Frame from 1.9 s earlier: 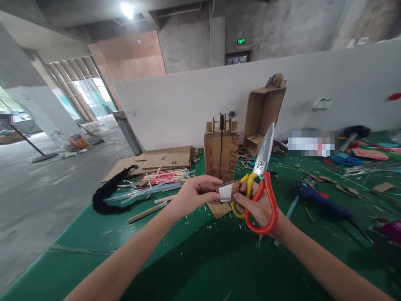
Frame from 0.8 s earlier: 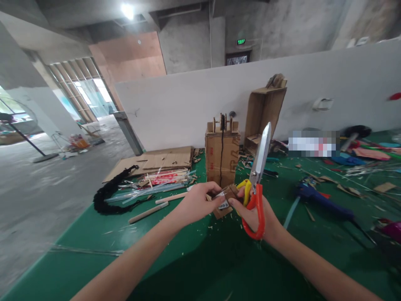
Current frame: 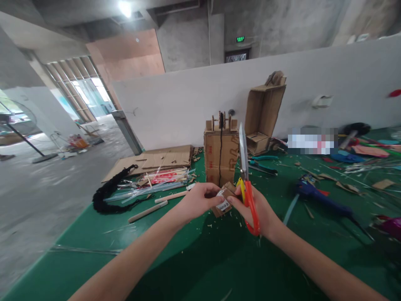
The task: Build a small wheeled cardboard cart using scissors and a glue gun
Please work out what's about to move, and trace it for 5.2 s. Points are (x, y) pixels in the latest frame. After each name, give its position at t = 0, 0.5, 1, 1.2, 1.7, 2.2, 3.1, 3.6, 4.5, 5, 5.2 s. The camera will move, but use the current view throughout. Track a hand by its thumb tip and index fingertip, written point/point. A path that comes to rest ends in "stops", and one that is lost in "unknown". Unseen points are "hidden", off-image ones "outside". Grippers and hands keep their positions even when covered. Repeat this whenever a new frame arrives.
scissors with red and yellow handles: (246, 184) (243, 183) (244, 182) (238, 187) (237, 188) (240, 189) (245, 181) (252, 181) (259, 183) (260, 182) (262, 179)
small cardboard piece with white label: (224, 200) (225, 199) (200, 162) (198, 162) (205, 169) (204, 168) (199, 175) (224, 193) (223, 185) (229, 186) (230, 185)
small plain cardboard scrap: hidden hidden hidden hidden hidden hidden hidden (214, 187) (205, 185) (202, 186) (189, 180)
left hand: (226, 199)/(224, 201) (230, 197)/(224, 199) (201, 167)/(203, 160) (197, 165)/(201, 159) (202, 172)/(207, 171) (202, 171)/(206, 173) (202, 178)/(206, 174) (226, 195)/(230, 190) (219, 190)/(221, 180) (200, 191)/(207, 184) (184, 187)/(193, 180)
right hand: (228, 197)/(237, 198) (229, 194)/(236, 195) (240, 201)/(238, 194) (236, 207)/(237, 201) (233, 204)/(243, 203) (237, 197)/(247, 201) (238, 195)/(235, 194) (233, 189)/(236, 193) (231, 199)/(237, 186) (235, 194)/(240, 185) (237, 191)/(242, 184)

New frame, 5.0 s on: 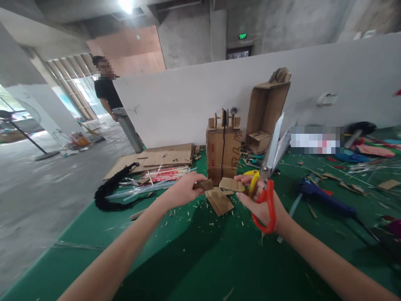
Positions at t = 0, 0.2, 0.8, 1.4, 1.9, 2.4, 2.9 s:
scissors with red and yellow handles: (264, 181) (265, 178) (273, 172) (271, 173) (269, 173) (264, 173) (260, 174)
small cardboard piece with white label: (231, 185) (233, 184) (244, 178) (245, 178) (245, 177) (243, 179) (241, 180)
small plain cardboard scrap: (204, 185) (191, 179) hidden hidden hidden hidden hidden
large notched cardboard sheet: (165, 156) (165, 156) (165, 156) (174, 152) (169, 150) stops
left hand: (202, 189)/(209, 183) (185, 185)/(194, 178) (171, 171)/(173, 167) (176, 157)/(178, 152) (174, 161)/(176, 156) (171, 158)/(169, 155) (166, 152)/(167, 152)
right hand: (238, 193)/(243, 184) (240, 190)/(245, 183) (250, 179)/(251, 176) (249, 178)/(252, 177) (249, 178)/(253, 176) (247, 179)/(252, 179) (245, 179)/(250, 180)

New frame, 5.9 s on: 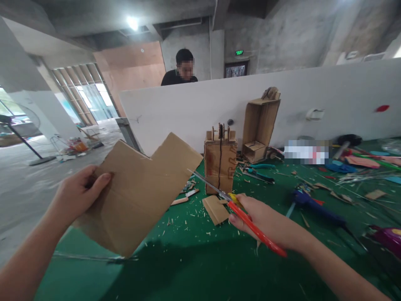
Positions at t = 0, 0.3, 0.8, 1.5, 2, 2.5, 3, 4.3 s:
scissors with red and yellow handles: (231, 201) (230, 202) (232, 202) (234, 206) (229, 205) (230, 204) (252, 208) (250, 217)
large notched cardboard sheet: (137, 196) (148, 195) (155, 195) (156, 198) (155, 196) (160, 180) (148, 184) (140, 197)
left hand: (110, 176)/(97, 185) (118, 176)/(104, 187) (127, 176)/(111, 186) (123, 179)/(109, 191) (125, 173)/(115, 184) (135, 154)/(130, 161) (131, 153)/(121, 162) (146, 157)/(130, 162)
right hand: (229, 218)/(239, 217) (227, 217)/(237, 217) (228, 215)/(236, 215) (230, 214)/(247, 222) (226, 222)/(242, 224) (231, 218)/(228, 230) (259, 231)/(260, 226) (257, 241)/(256, 221)

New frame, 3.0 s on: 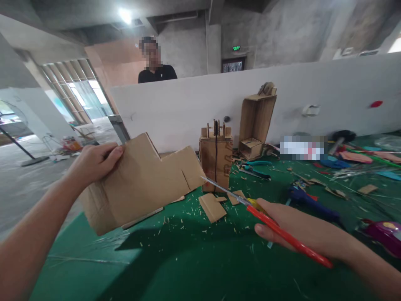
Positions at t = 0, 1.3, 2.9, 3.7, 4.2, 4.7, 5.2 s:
scissors with red and yellow handles: (247, 206) (245, 214) (255, 213) (235, 198) (239, 197) (232, 198) (240, 193)
small cardboard piece with white label: (237, 196) (237, 196) (237, 196) (234, 201) (232, 203) (232, 206) hidden
large notched cardboard sheet: (140, 184) (132, 198) hidden (156, 173) stops
small plain cardboard rectangle: hidden (195, 219) (197, 235) (197, 226) (199, 216) (218, 204) (220, 200)
left hand: (122, 151)/(113, 161) (138, 156)/(121, 161) unknown
right hand: (254, 228)/(255, 223) (252, 239)/(252, 218) (256, 225)/(266, 215) (241, 207)/(240, 198) (243, 205)/(243, 201) (231, 212)/(232, 200) (229, 206)/(233, 197)

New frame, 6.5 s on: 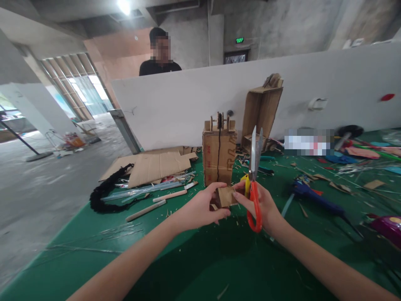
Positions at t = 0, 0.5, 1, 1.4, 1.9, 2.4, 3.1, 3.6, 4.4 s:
scissors with red and yellow handles: (253, 181) (255, 181) (247, 188) (249, 183) (254, 183) (256, 185) (253, 186) (250, 187) (252, 180)
left hand: (231, 212)/(229, 186) (225, 192)/(228, 191) (219, 190)/(229, 193) (222, 195)/(224, 189) (224, 198)/(226, 195) (229, 197)/(225, 196) (219, 185)/(222, 190) (228, 213)/(230, 190) (227, 209)/(224, 182)
right hand: (232, 193)/(237, 190) (233, 197)/(237, 188) (231, 202)/(235, 194) (231, 195)/(234, 190) (232, 195)/(239, 191) (232, 196)/(238, 192) (233, 198)/(235, 193) (231, 195)/(238, 193) (231, 194)/(237, 190)

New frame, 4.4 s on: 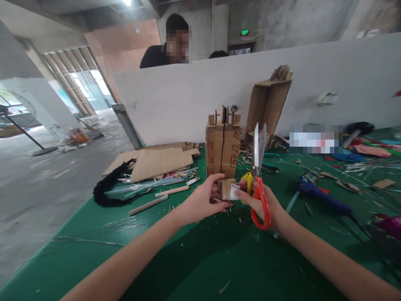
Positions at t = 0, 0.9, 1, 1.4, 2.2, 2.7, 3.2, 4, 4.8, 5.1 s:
scissors with red and yellow handles: (256, 176) (255, 178) (255, 178) (254, 178) (258, 175) (247, 187) (242, 186) (239, 189) (238, 187) (236, 187)
small cardboard piece with white label: (230, 191) (228, 191) (228, 191) (228, 191) (221, 181) (210, 166) (205, 162) stops
left hand: (230, 206)/(228, 178) (228, 191)/(232, 194) (227, 191)/(231, 194) (227, 192)/(232, 192) (221, 182)/(222, 183) (209, 169)/(211, 165) (206, 165)/(207, 161) stops
right hand: (235, 190)/(240, 187) (236, 191)/(240, 188) (236, 190)/(240, 189) (236, 190)/(239, 188) (246, 182)/(242, 190) (239, 197)/(245, 193) (234, 198)/(243, 193) (233, 203)/(241, 199) stops

